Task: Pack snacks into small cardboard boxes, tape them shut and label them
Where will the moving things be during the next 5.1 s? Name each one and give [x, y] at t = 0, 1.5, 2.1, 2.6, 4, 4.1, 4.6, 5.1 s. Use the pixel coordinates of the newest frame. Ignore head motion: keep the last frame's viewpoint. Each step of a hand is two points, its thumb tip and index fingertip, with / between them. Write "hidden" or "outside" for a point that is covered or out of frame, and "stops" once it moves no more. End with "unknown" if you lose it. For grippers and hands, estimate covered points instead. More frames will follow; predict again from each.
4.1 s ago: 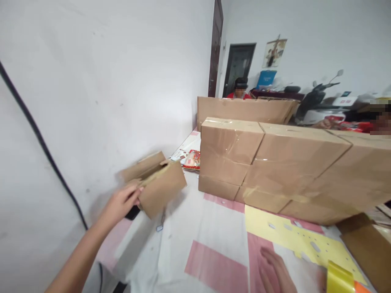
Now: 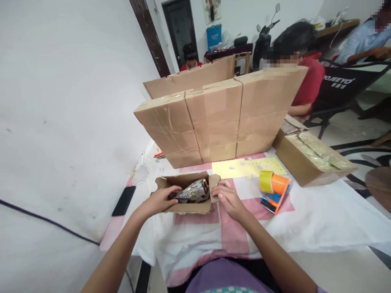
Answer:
small cardboard box with flaps: [188, 195] [189, 194] [190, 193] [189, 193] [188, 185] [190, 188] [193, 191] [193, 191]
white Super Meal snack packet: [193, 192] [191, 185] [182, 179] [182, 179] [182, 179] [182, 179] [182, 179] hidden
left hand: [178, 200]/[183, 190] [181, 183]/[188, 182] [174, 181]/[177, 179] [165, 194]/[160, 179] [171, 195]/[170, 183] [171, 192]/[169, 181] [173, 186]/[174, 169] [191, 203]/[192, 180]
right hand: [219, 194]/[212, 198] [219, 195]/[213, 199] [219, 197]/[213, 197] [206, 194]/[200, 192] [202, 187]/[197, 183] [204, 186]/[198, 182] [212, 183]/[209, 169] [241, 190]/[240, 179]

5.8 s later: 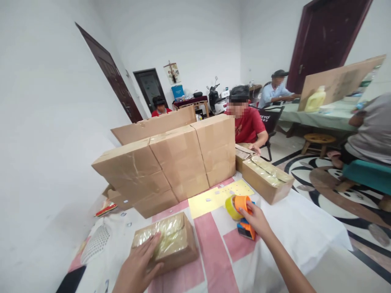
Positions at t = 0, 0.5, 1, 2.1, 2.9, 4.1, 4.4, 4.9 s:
small cardboard box with flaps: [166, 244] [169, 240] [163, 253] stops
orange and blue tape dispenser: [245, 216] [248, 221] [241, 243] outside outside outside outside outside
yellow tape roll: [233, 208] [231, 214] [231, 214] [220, 288] outside [231, 279] [231, 283] [241, 278]
left hand: [157, 260]/[162, 235] [167, 237]/[169, 223] [196, 234]/[195, 223] outside/[211, 255] outside/[221, 273] outside outside outside
right hand: [240, 208]/[239, 208] [238, 207]/[237, 213] [236, 229]/[232, 230] [244, 287]/[239, 290] outside/[213, 289] [241, 281]/[232, 273] [242, 277]/[234, 273] [242, 266]/[237, 260]

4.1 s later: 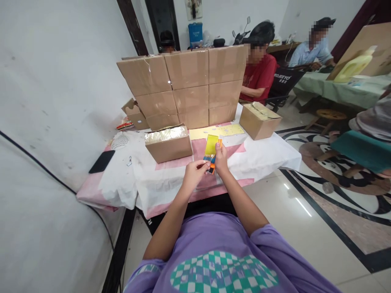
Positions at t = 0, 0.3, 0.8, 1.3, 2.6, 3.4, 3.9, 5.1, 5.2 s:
orange and blue tape dispenser: [211, 160] [211, 159] [214, 159] [215, 159] [243, 185] [223, 145] [191, 139] stops
yellow tape roll: [211, 146] [211, 147] [218, 145] [219, 146] [245, 173] [231, 136] stops
left hand: [210, 163]/[211, 165] [213, 169]/[213, 173] [215, 179]/[213, 183] [217, 181]/[214, 185] [170, 166]/[172, 167] [165, 159]/[163, 155] [165, 161]/[158, 151] [174, 142]/[170, 129] [174, 143]/[171, 133]
right hand: [217, 142]/[213, 147] [219, 141]/[214, 147] [220, 137]/[218, 141] [221, 142]/[217, 144] [264, 164]/[253, 184] [223, 130]/[228, 133] [166, 154]/[170, 155] [180, 124]/[186, 127] [179, 122]/[184, 125]

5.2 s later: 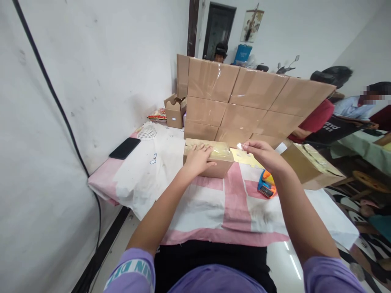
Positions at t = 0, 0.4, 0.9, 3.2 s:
left hand: [215, 163]/[214, 149] [213, 163]/[212, 150] [203, 158]/[201, 149] [193, 166]/[196, 168]
right hand: [241, 148]/[243, 151] [192, 140]/[195, 145] [188, 144]/[192, 147] unknown

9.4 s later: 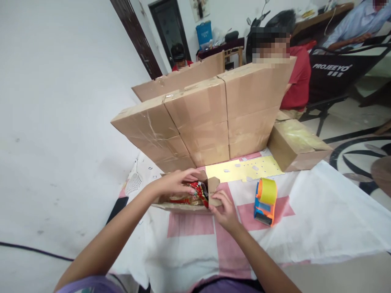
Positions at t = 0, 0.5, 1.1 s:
red snack packet: [192, 194] [169, 190] [169, 190]
left hand: [193, 192]/[201, 182] [181, 186]/[186, 179] [172, 192]/[151, 178]
right hand: [210, 205]/[211, 198] [204, 204]/[199, 194] [199, 189]/[207, 167]

